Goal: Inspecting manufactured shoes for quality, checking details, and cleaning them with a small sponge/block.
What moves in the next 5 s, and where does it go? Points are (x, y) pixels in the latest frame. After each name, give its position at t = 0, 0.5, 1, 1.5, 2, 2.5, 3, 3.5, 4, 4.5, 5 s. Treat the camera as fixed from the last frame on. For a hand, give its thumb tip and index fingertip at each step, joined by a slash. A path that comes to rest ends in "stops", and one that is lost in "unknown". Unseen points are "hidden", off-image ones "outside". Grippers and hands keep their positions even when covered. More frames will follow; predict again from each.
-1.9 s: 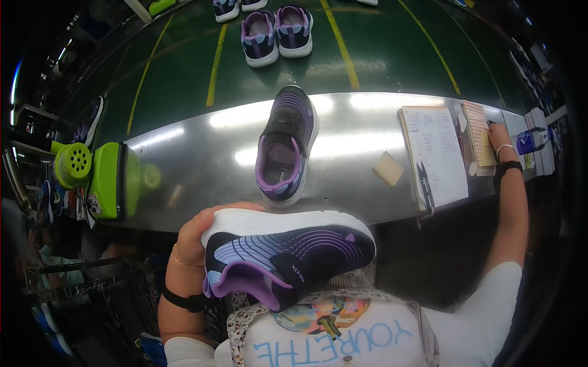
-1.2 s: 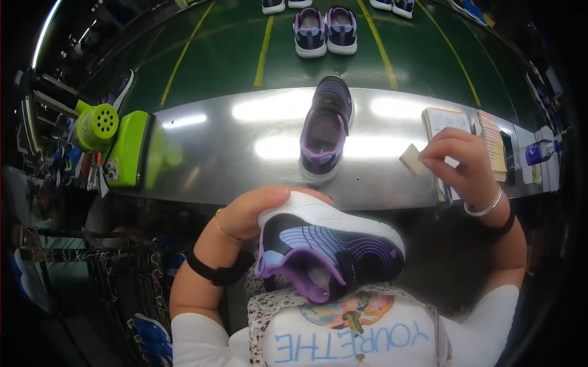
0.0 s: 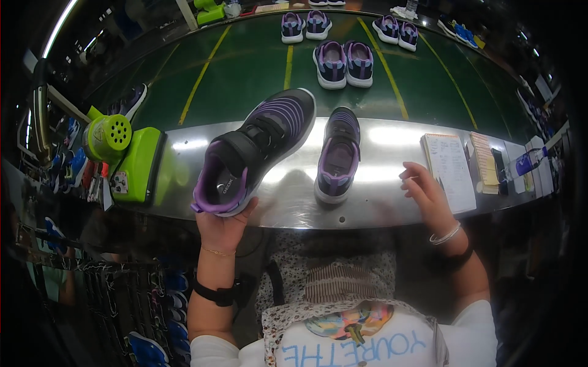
black and purple sneaker: (255, 151) (309, 138) (269, 250) (84, 326) hidden hidden hidden (94, 331) (94, 331) (94, 331) hidden
black and purple sneaker: (338, 154) (338, 154) (330, 203) (82, 304) (89, 308) stops
black and purple sneaker: (330, 64) (330, 64) (330, 64) (330, 64) (330, 64) (348, 58) (350, 81) (309, 164) stops
black and purple sneaker: (358, 63) (358, 63) (358, 63) (358, 63) (358, 63) (375, 50) (382, 70) (355, 142) stops
pair of black and purple sneakers: hidden (270, 66) (270, 66) (270, 66) (270, 66) (279, 81) (278, 88) (227, 172) (205, 168) hidden hidden
left hand: (202, 183)/(222, 165) (296, 164)/(288, 145) (327, 244)/(295, 211) (101, 319)/(90, 321) (181, 255)/(179, 234) (298, 47)/(277, 44) (258, 80)/(264, 74) (210, 190)/(218, 176) (192, 174)/(199, 168) unknown
right hand: (409, 183)/(404, 164) (366, 182)/(370, 167) (369, 182)/(374, 167) (356, 185)/(363, 167) (378, 195)/(372, 179) (364, 84)/(364, 61) (366, 114)/(375, 95) (359, 218)/(360, 182) (347, 277)/(341, 261) (310, 264)/(303, 251) (364, 207)/(365, 193)

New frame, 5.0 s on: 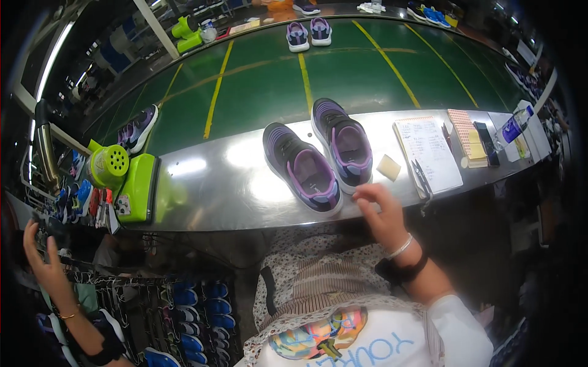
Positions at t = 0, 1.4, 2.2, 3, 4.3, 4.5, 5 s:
black and purple sneaker: (301, 170) (287, 173) (255, 172) (246, 184) stops
black and purple sneaker: (343, 142) (339, 167) (349, 170) (334, 180) (336, 182) (342, 179) (346, 177)
left hand: (45, 239)/(33, 223) (274, 202)/(283, 185) (260, 192)/(238, 159) (322, 234)/(320, 213) (325, 235)/(324, 216) (327, 232)/(331, 216) (324, 228)/(336, 216)
right hand: (359, 202)/(359, 189) (361, 186)/(345, 176) (357, 187)/(339, 181) (479, 158)/(480, 151) (472, 158)/(475, 145) (475, 156)/(475, 144) (468, 149)/(469, 134)

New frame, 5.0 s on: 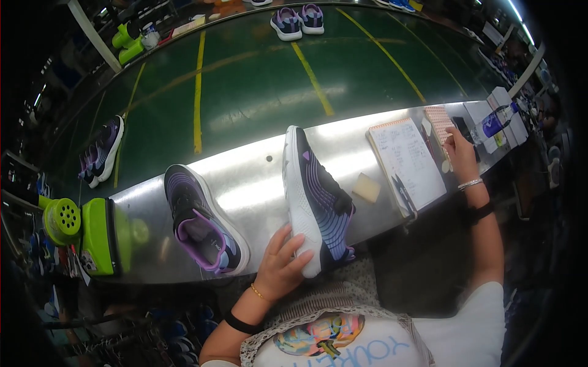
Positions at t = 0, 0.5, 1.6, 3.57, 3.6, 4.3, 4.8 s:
black and purple sneaker: (206, 222) (206, 222) (206, 222) (206, 222) (206, 222) (204, 239) (186, 247)
black and purple sneaker: (317, 202) (317, 204) (313, 197) (280, 213) (280, 213) (271, 213) (273, 211)
left hand: (301, 261)/(313, 253) (301, 259)/(314, 250) (301, 258)/(312, 251) (174, 264)/(158, 245) (164, 261)/(155, 244) (178, 252)/(183, 232) (159, 282)/(159, 250)
right hand: (446, 147)/(447, 132) (320, 201)/(299, 193) (321, 226)/(318, 215) (354, 196)/(348, 184) (365, 189)/(355, 183) (286, 227)/(279, 198) (290, 225)/(278, 202)

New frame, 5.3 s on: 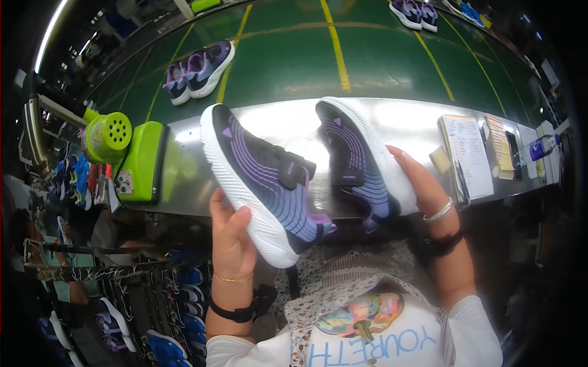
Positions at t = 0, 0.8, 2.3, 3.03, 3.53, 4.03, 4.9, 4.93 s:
black and purple sneaker: (262, 185) (281, 171) (99, 235) hidden (53, 325) hidden hidden hidden
black and purple sneaker: (364, 163) (352, 156) (65, 83) hidden (33, 289) hidden hidden hidden
pair of black and purple sneakers: (198, 72) (198, 72) (198, 72) (198, 72) (198, 72) (198, 72) (234, 59) (236, 58)
left hand: (247, 209)/(231, 184) (264, 174)/(280, 155) (55, 243)/(56, 138) unknown
right hand: (403, 152)/(381, 147) (384, 147)/(360, 140) (366, 166)/(371, 150) (367, 159)/(370, 143) (356, 169)/(362, 153) (350, 178)/(356, 161) (348, 185)/(352, 172) (348, 185)/(352, 172)

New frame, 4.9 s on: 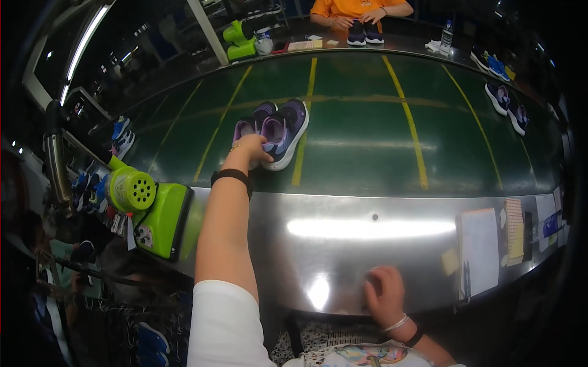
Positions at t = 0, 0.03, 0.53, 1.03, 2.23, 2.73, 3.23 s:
pair of black and purple sneakers: (273, 134) (275, 134) (213, 160) (77, 300) outside (111, 336) hidden
left hand: (273, 161)/(269, 146) (273, 163)/(268, 147) (234, 237)/(213, 219) (159, 332)/(133, 325) outside (115, 337)/(101, 327) (233, 303)/(226, 290)
right hand: (369, 285)/(374, 274) (369, 285)/(374, 274) (370, 276)/(374, 268) (373, 266)/(376, 261) (378, 254)/(380, 249) (367, 267)/(370, 262) (356, 276)/(361, 272)

